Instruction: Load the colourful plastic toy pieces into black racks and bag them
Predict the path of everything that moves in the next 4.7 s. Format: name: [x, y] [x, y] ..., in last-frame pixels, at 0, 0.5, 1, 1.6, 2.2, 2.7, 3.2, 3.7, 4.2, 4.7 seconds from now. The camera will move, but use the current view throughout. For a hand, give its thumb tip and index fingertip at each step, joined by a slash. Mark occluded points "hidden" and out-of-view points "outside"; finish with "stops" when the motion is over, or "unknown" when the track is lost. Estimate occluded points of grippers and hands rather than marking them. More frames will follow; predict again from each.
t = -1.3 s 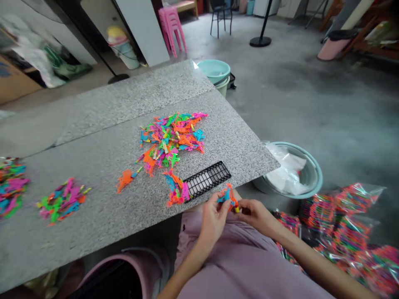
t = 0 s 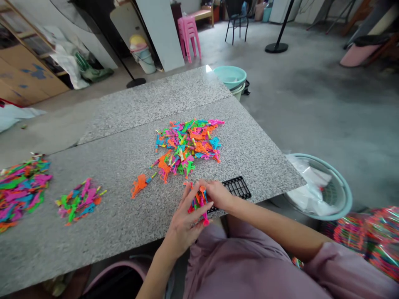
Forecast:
blue toy gun with orange trim: [215, 143] [215, 143] [215, 143] [209, 188] [203, 198] [198, 195] stops
orange toy gun: hidden hidden hidden hidden hidden hidden hidden [234, 155] [215, 170] [209, 175]
left hand: [205, 216]/[213, 205] [199, 218]/[208, 200] [202, 208]/[206, 193] [203, 208]/[208, 194] [205, 207]/[208, 194] [201, 210]/[206, 198] [202, 209]/[206, 196] [200, 208]/[204, 195] stops
right hand: [205, 192]/[198, 187] [203, 184]/[191, 179] [221, 136]/[222, 143] [206, 203]/[208, 196] [210, 196]/[208, 191] [212, 150]/[207, 152] [186, 148]/[182, 144] [235, 150]/[234, 152] [212, 174]/[209, 173] [205, 180]/[201, 179]

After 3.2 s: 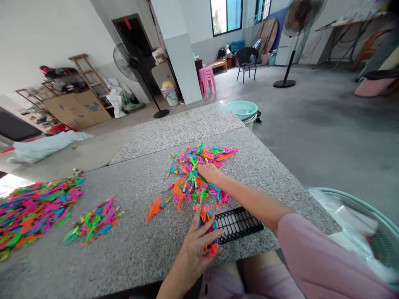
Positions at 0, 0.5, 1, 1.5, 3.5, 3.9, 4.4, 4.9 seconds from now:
orange toy gun: hidden [251, 186] [232, 202] [226, 206] [212, 216] [212, 216] hidden hidden
pink and orange toy gun: hidden hidden [233, 190] [233, 190] hidden [239, 182] [220, 210] [217, 213]
right hand: [203, 174]/[199, 170] [252, 179]/[250, 181] [228, 204]/[225, 202] [220, 210]/[216, 208] unknown

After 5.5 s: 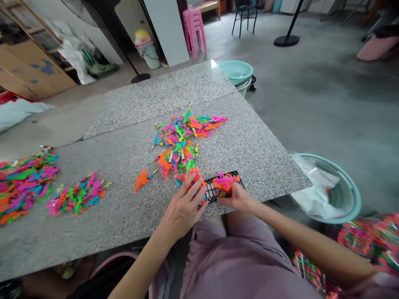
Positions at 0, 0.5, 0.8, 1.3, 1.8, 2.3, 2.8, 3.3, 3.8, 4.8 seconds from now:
pink and orange toy gun: [225, 183] [208, 195] [197, 202] [197, 202] hidden hidden hidden hidden hidden hidden
green and orange toy gun: hidden hidden hidden [206, 154] [219, 152] [209, 182] [199, 181] [197, 185] [194, 185] hidden
green and orange toy gun: hidden hidden hidden hidden [216, 141] [216, 141] [216, 141] [216, 141] [216, 141] [221, 181]
left hand: [205, 200]/[209, 188] [208, 203]/[211, 187] [199, 210]/[203, 198] [196, 210]/[201, 197] [197, 210]/[202, 197] [196, 210]/[202, 198] [197, 210]/[201, 198] [198, 209]/[202, 198] [198, 209]/[203, 198] [201, 208]/[202, 196]
right hand: [218, 195]/[218, 195] [211, 201]/[206, 195] [211, 184]/[206, 185] [219, 150]/[215, 151] [221, 172]/[225, 171] [203, 187]/[201, 186] [198, 185]/[196, 182] [197, 186]/[193, 184] [203, 155]/[203, 150] [217, 194]/[220, 184]

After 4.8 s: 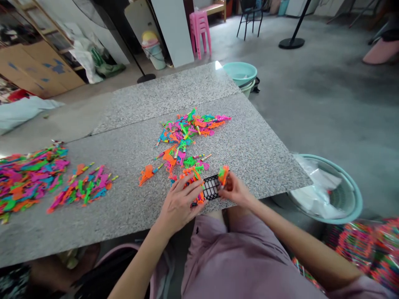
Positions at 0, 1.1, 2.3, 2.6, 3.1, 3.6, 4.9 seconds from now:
green and orange toy gun: [223, 175] [207, 190] hidden hidden hidden hidden hidden
pink and green toy gun: [200, 167] [200, 167] [201, 179] [207, 165] [201, 176] [200, 175] hidden
green toy gun: [190, 162] [190, 162] [190, 162] [190, 162] [190, 162] [217, 156] [203, 179]
right hand: [219, 189]/[222, 179] [211, 164]/[205, 162] [203, 179]/[200, 179] [203, 177]/[204, 174] [201, 178]/[195, 177] [220, 169]/[218, 166] [205, 156]/[204, 149]

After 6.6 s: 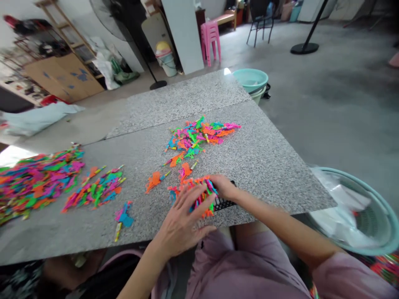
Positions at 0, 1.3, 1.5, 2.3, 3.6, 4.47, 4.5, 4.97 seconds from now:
pink and blue toy gun with yellow tip: hidden [259, 190] [268, 212] [273, 208] [271, 207] [269, 219] [269, 219] [264, 205]
left hand: [206, 220]/[208, 197] [224, 211]/[223, 195] [247, 210]/[242, 194] [249, 212]/[260, 204] [251, 215]/[261, 209] [266, 205]/[260, 209] [264, 205]/[259, 209] [242, 209]/[244, 188]
right hand: [209, 190]/[206, 187] [239, 201]/[247, 201] [249, 229]/[252, 220] [260, 206]/[270, 217] [257, 204]/[265, 214] [271, 212]/[267, 219] [272, 212]/[266, 216] [256, 214]/[258, 213]

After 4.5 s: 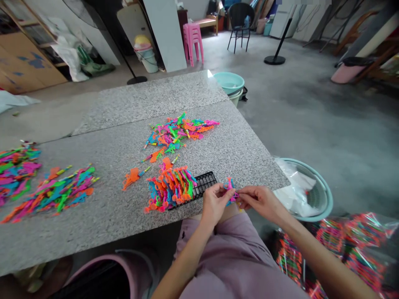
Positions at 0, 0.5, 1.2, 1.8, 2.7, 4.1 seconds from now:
pink and blue toy gun with yellow tip: [231, 194] [230, 184] [194, 189] [188, 181] [188, 181] hidden
orange and pink toy gun: [166, 164] [166, 164] [166, 164] hidden [207, 160] [187, 175]
left hand: [233, 188]/[230, 194] [214, 192]/[216, 174] [192, 195]/[195, 187] [198, 197]/[195, 190] [195, 194]/[195, 186] [196, 194]/[197, 187]
right hand: [239, 193]/[235, 198] [228, 198]/[230, 197] [199, 196]/[198, 192] unknown

